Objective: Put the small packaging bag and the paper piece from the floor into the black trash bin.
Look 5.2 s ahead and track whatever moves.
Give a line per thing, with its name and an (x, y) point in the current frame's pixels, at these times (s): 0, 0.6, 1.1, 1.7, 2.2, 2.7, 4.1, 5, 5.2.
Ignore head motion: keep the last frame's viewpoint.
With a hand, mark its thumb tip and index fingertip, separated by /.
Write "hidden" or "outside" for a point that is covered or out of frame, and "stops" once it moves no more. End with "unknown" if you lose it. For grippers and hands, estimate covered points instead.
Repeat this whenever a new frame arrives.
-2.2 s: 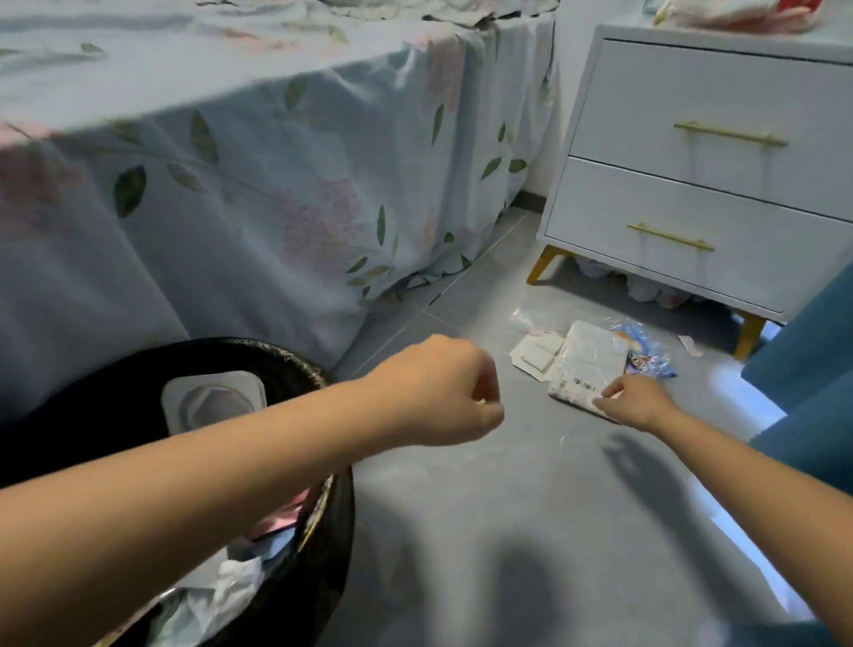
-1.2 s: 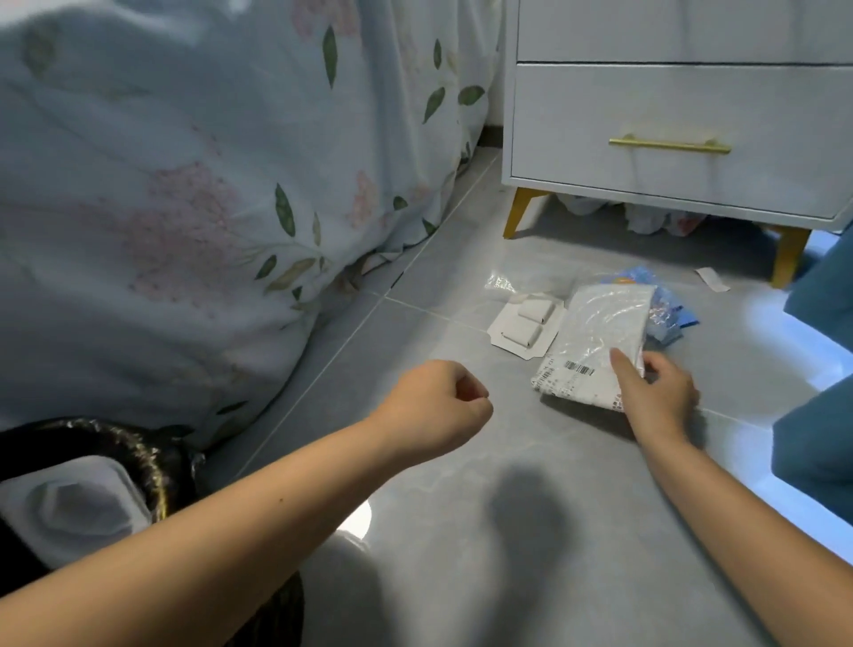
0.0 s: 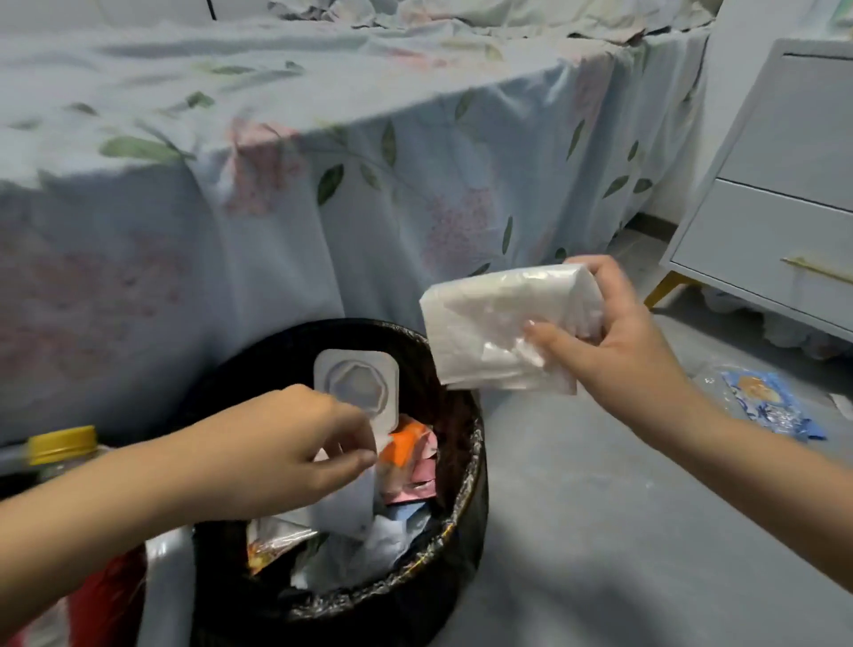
white plastic mailer bag: (507, 328) (360, 452) (393, 454) stops
white molded paper tray: (648, 383) (648, 383) (648, 383) (648, 383) (656, 389) (603, 415) (623, 407) (598, 415) (601, 418)
clear plastic wrapper: (726, 391) (726, 391) (726, 391) (726, 391) (726, 391) (726, 391) (735, 383) (588, 408) (592, 413)
left hand: (388, 456)/(393, 448) (306, 485)/(281, 483) (418, 411)/(404, 418) (672, 433)/(659, 426) (617, 411)/(610, 404) (602, 395)/(584, 399) (607, 400)/(611, 402) (595, 410)/(587, 411) (596, 412)/(589, 413)
right hand: (522, 320)/(545, 281) (403, 498)/(358, 466) (454, 346)/(399, 343) (654, 417)/(661, 382) (623, 397)/(643, 390) (602, 421)/(624, 382) (723, 377)/(716, 357) (676, 391)/(665, 374) (664, 378)/(657, 372)

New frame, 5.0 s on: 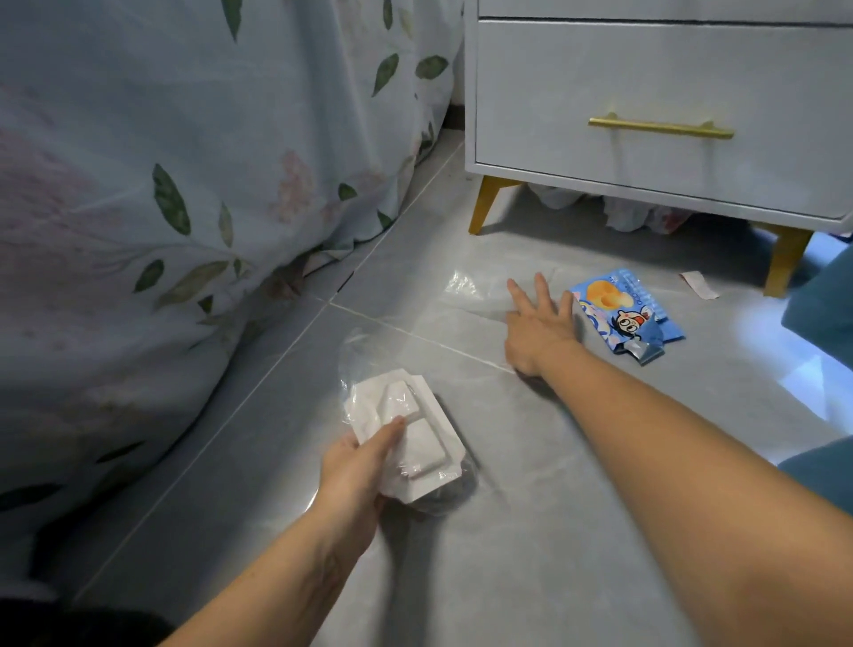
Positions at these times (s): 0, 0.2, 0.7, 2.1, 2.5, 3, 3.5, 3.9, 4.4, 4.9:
white molded paper tray: (405, 435) (411, 437) (416, 437) hidden outside outside stops
clear plastic wrapper: (400, 420) (406, 425) (419, 423) hidden outside hidden hidden hidden hidden hidden
small translucent plastic bag: (486, 288) (480, 308) (477, 362) outside hidden hidden outside outside stops
left hand: (406, 422)/(403, 421) (409, 425)/(408, 422) (415, 420)/(410, 416) outside outside outside outside unknown
right hand: (522, 336)/(510, 313) (503, 326)/(495, 319) (475, 387)/(479, 378) outside outside outside outside (317, 413)/(331, 389) (583, 376)/(589, 338) (594, 345)/(619, 316)

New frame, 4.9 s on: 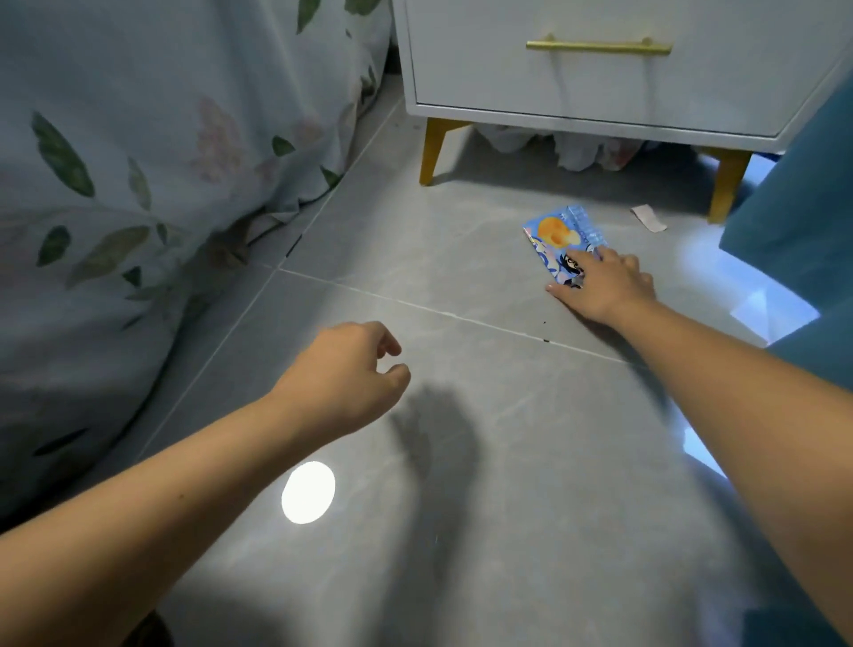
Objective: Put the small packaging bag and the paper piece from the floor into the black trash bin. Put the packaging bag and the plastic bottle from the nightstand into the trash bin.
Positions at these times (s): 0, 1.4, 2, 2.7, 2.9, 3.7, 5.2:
blue cartoon snack packet: (566, 244) outside outside outside stops

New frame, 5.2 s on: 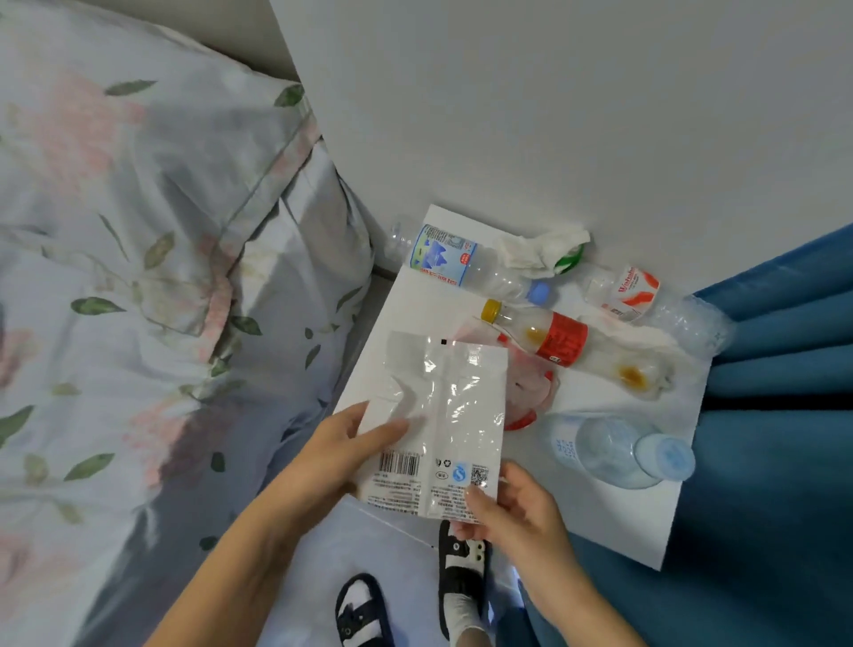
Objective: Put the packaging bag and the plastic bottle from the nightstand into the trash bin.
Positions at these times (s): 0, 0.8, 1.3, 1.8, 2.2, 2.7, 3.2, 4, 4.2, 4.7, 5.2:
white packaging bag with barcode and tan stripe: (435, 427) outside outside outside outside outside stops
pink and red plastic packet: (524, 380) (524, 380) (524, 380) (524, 380) (524, 380) (524, 380) (524, 380) (448, 388) (404, 428) (282, 549) outside
left hand: (413, 423)/(404, 417) outside/(145, 632) outside outside outside outside (303, 548)/(308, 527) (411, 423)/(383, 401) (384, 410)/(385, 404) (202, 553)/(235, 495) outside
right hand: (462, 496)/(464, 477) (215, 583)/outside outside outside outside outside (413, 406)/(412, 387) (429, 386)/(435, 398) (387, 428)/(394, 432) (305, 508)/(291, 477) outside

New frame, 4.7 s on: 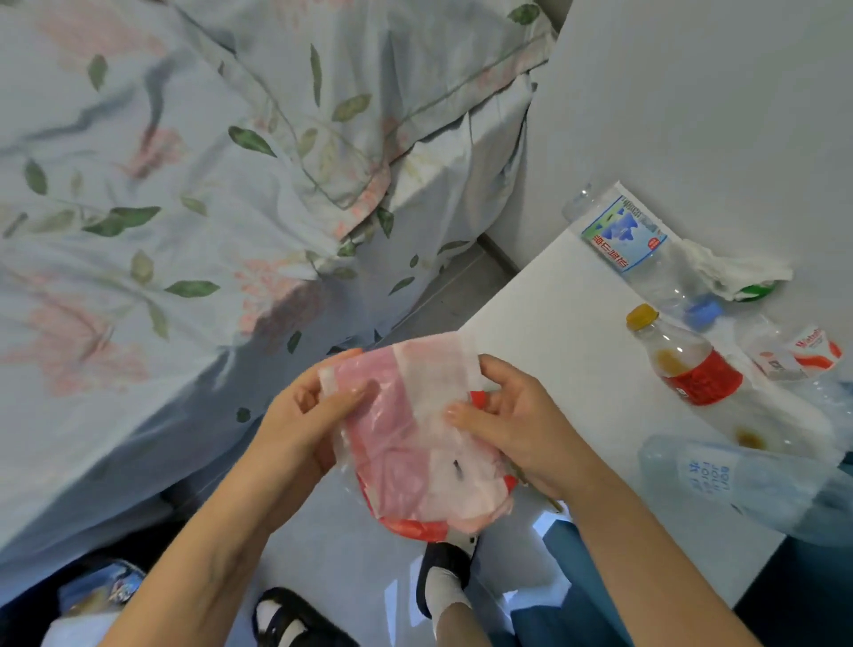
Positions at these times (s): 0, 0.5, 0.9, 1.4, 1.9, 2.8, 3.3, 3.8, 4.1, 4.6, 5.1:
pink and red plastic packet: (420, 438) (194, 561) (47, 617) (133, 577) (117, 599) (125, 592) stops
cola bottle with yellow cap and red label: (709, 382) (709, 382) (709, 382) (709, 382) (709, 382) (709, 382) (699, 402) (606, 337) (536, 328) (484, 343) (450, 347)
water bottle with blue cap and blue label: (640, 251) (640, 251) (640, 251) (640, 251) (640, 251) (640, 251) (640, 251) (640, 251) (640, 251) (634, 240) (574, 251)
left hand: (379, 400)/(381, 366) (132, 605)/(121, 625) outside outside outside (412, 426)/(411, 410) (518, 367)/(516, 358) (566, 413)/(530, 330) (576, 350)/(539, 302) (540, 353)/(490, 316) (510, 353)/(454, 321)
right hand: (445, 410)/(438, 374) (176, 527)/(199, 478) (41, 604)/(30, 602) (135, 624)/(130, 602) outside (537, 372)/(543, 347) (634, 370)/(663, 317) (588, 295)/(612, 272) (557, 256)/(547, 239) (597, 258)/(651, 204) (536, 241)/(577, 229)

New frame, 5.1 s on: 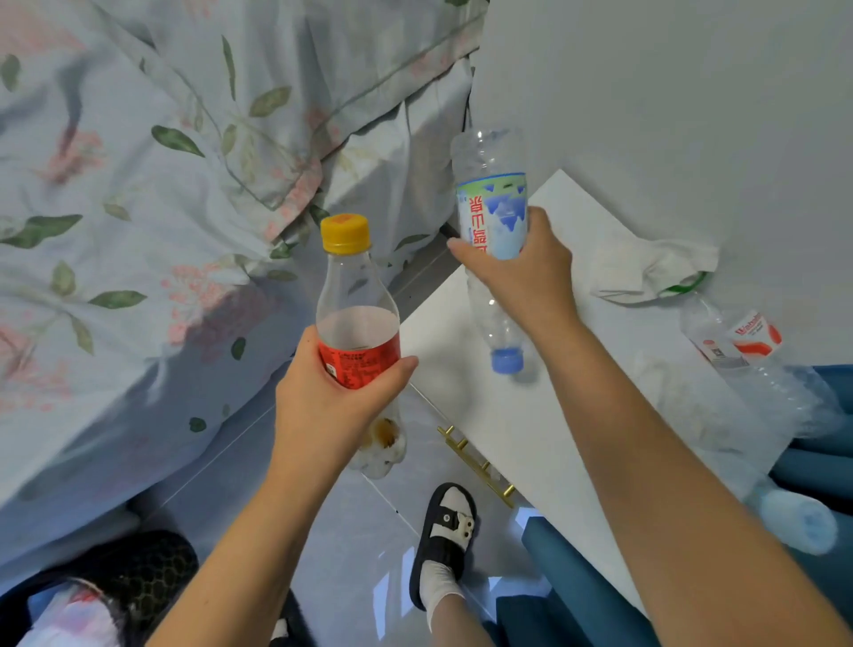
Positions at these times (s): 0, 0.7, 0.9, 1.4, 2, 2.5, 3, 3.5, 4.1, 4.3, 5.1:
cola bottle with yellow cap and red label: (361, 354) outside outside outside outside outside outside outside hidden hidden hidden
water bottle with blue cap and blue label: (494, 247) outside outside outside outside outside outside outside hidden hidden hidden
left hand: (417, 359)/(363, 327) outside outside outside outside outside outside outside (232, 481)/(234, 476) (346, 432)/(344, 427) (389, 377)/(389, 371)
right hand: (453, 238)/(501, 222) outside outside outside outside outside outside outside (375, 460)/(373, 444) (493, 356)/(501, 325) (593, 261)/(597, 247)

